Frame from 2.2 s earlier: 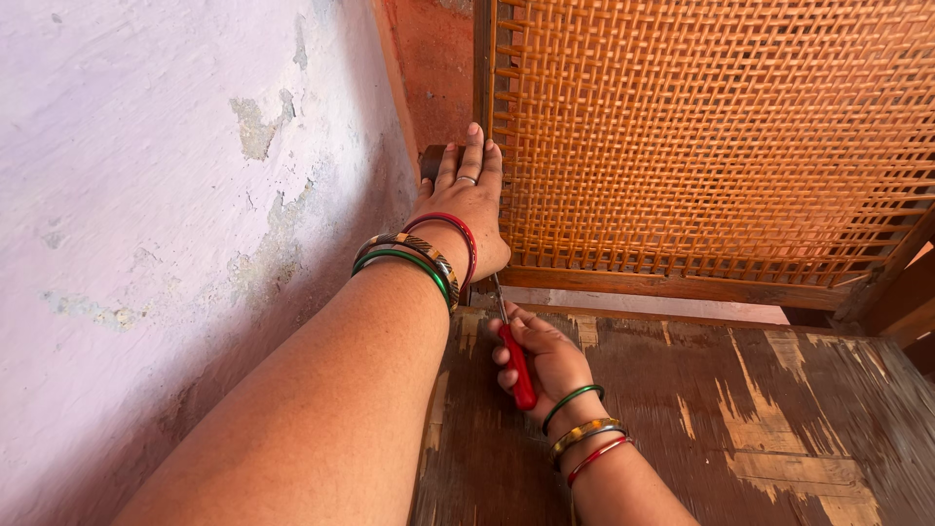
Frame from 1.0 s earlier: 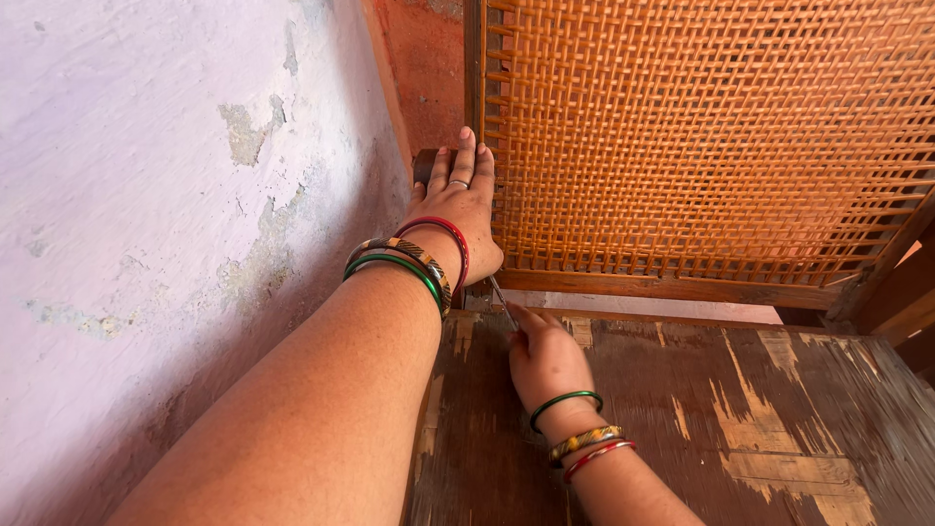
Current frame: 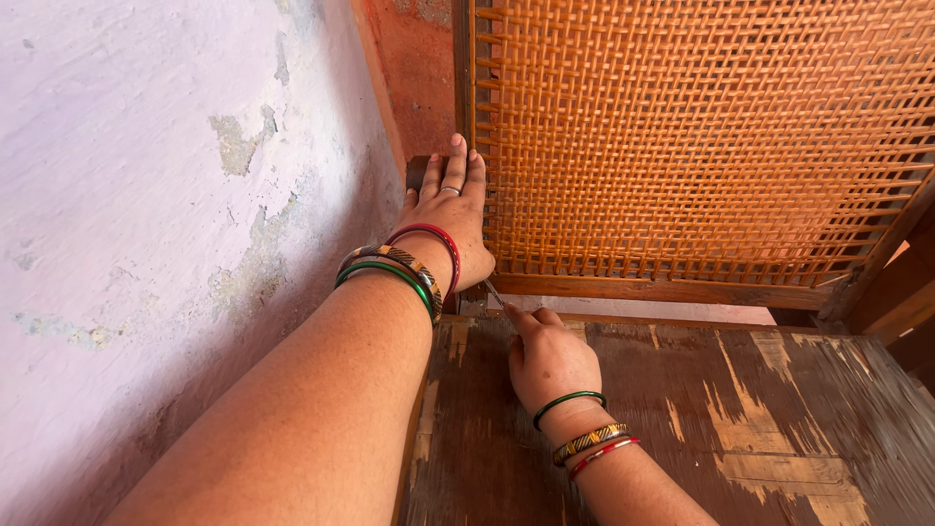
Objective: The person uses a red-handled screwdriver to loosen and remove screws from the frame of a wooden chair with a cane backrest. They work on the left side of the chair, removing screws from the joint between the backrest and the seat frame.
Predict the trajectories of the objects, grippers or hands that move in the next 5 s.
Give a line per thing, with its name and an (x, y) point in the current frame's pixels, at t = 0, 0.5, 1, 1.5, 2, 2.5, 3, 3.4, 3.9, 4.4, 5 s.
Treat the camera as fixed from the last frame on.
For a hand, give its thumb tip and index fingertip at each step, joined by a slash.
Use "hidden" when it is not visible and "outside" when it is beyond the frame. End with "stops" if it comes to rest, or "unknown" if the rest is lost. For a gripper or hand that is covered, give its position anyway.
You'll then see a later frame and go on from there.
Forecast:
red-handled screwdriver: (520, 332) (503, 340) (515, 329) (509, 342) (518, 345) (507, 335) (495, 345) (505, 342) (506, 345) (502, 348) (502, 340)
right hand: (520, 340)/(511, 305) (511, 318)/(495, 307) (518, 340)/(510, 305) (517, 321)/(501, 308) (518, 353)/(511, 319) (514, 350)/(508, 318) (500, 332)/(490, 314) (503, 350)/(501, 318) stops

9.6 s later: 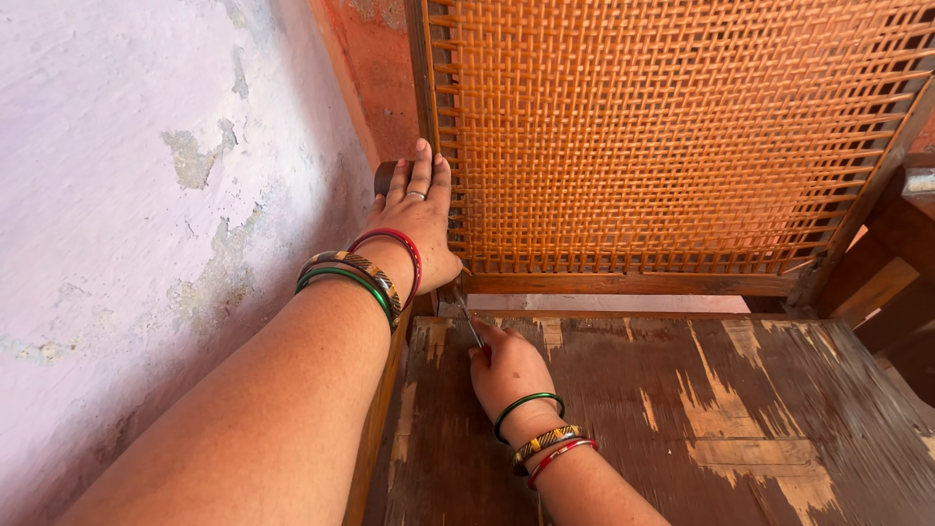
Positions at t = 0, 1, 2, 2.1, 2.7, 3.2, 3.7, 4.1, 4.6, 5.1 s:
right hand: (476, 353)/(475, 319) (481, 348)/(478, 305) (488, 325)/(476, 309) (486, 337)/(477, 311) (494, 341)/(483, 310) (488, 353)/(485, 321) (488, 356)/(483, 323) (488, 361)/(483, 326) (486, 357)/(485, 322) (481, 343)/(476, 320)

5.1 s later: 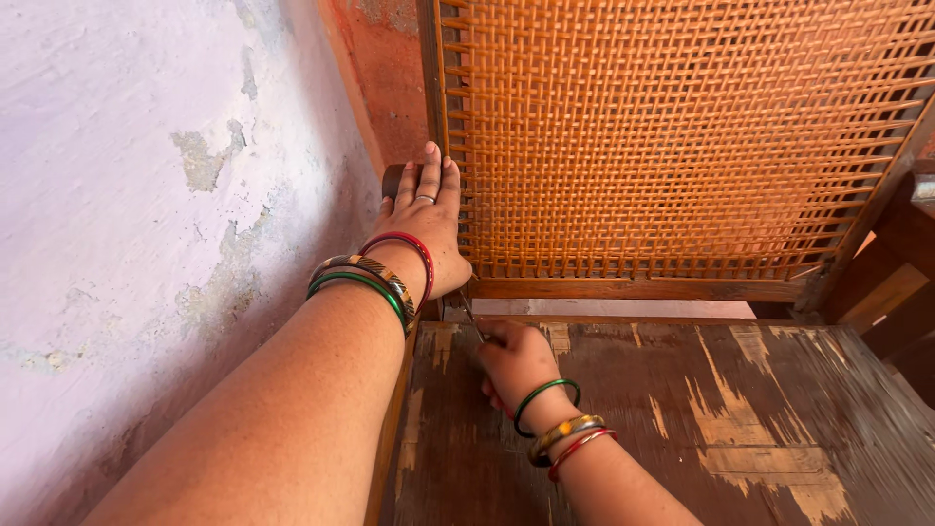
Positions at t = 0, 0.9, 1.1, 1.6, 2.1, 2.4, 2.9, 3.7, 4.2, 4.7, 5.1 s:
red-handled screwdriver: (484, 343) (496, 338) (496, 340) (507, 347) (494, 344) (497, 343) (499, 333) (497, 331) (492, 339) (497, 342) (500, 335)
left hand: (450, 258)/(446, 155) (452, 262)/(448, 157) (451, 261)/(448, 156) (464, 258)/(459, 155) (466, 269)/(450, 159) (458, 262)/(450, 157) stops
right hand: (487, 345)/(483, 322) (498, 364)/(494, 322) (497, 365)/(495, 320) (505, 360)/(508, 321) (498, 364)/(492, 327) (499, 361)/(492, 323) (501, 361)/(495, 314) (503, 356)/(492, 312) (488, 336)/(485, 316) (496, 347)/(490, 315) (499, 349)/(493, 314)

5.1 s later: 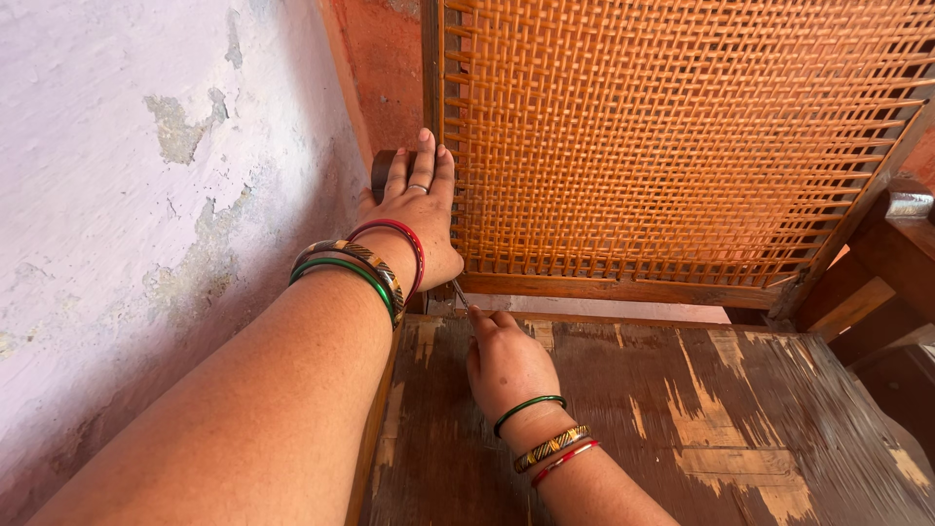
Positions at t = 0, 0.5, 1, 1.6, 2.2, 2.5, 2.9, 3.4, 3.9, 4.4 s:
right hand: (478, 344)/(473, 308) (473, 340)/(470, 313) (471, 338)/(464, 317) (473, 337)/(471, 304) (474, 328)/(468, 311) (463, 338)/(461, 312) (477, 323)/(464, 308) (472, 343)/(468, 310) (490, 324)/(472, 310) (471, 347)/(469, 316)

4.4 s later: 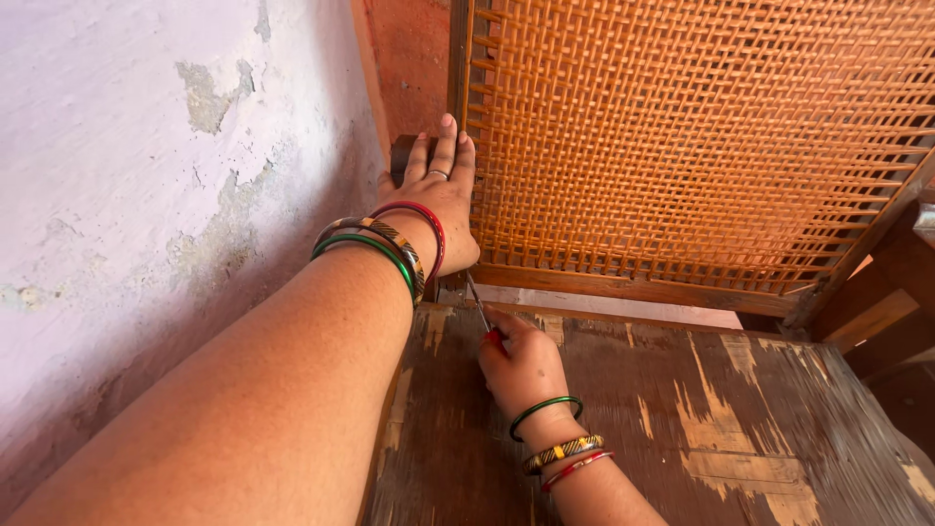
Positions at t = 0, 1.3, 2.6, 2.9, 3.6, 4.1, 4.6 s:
red-handled screwdriver: (492, 336) (489, 333) (501, 326) (491, 336) (505, 327) (505, 326) (515, 320)
right hand: (489, 340)/(487, 309) (488, 327)/(476, 311) (499, 330)/(506, 308) (494, 322)/(488, 314) (503, 332)/(507, 313) (504, 332)/(498, 310) (518, 326)/(513, 304)

